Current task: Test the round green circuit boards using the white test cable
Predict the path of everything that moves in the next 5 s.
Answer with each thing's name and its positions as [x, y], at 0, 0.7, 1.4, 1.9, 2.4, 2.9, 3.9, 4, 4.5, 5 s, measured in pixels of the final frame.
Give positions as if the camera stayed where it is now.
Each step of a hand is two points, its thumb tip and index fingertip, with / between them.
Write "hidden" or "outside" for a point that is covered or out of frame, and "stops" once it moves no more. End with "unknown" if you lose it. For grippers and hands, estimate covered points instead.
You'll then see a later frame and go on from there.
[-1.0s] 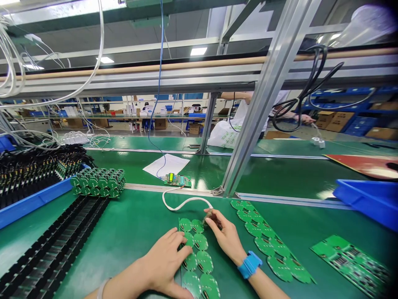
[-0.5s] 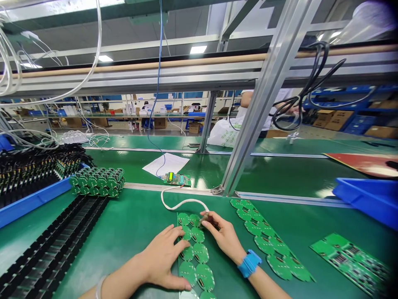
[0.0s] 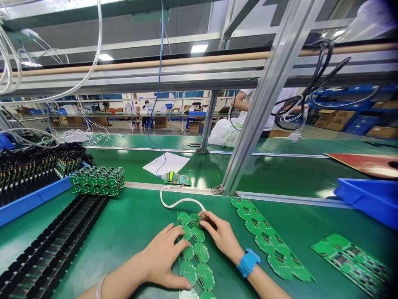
panel of round green circuit boards: [194, 252] [194, 252] [194, 252] [194, 252] [194, 252] [194, 252] [191, 244] stops
left hand: [192, 294]/[191, 245] [192, 296]/[192, 245] [193, 296]/[192, 245] [194, 296]/[192, 245] [194, 297]/[192, 245] [194, 295]/[192, 245] [190, 282]/[187, 237] [190, 281]/[187, 236] stops

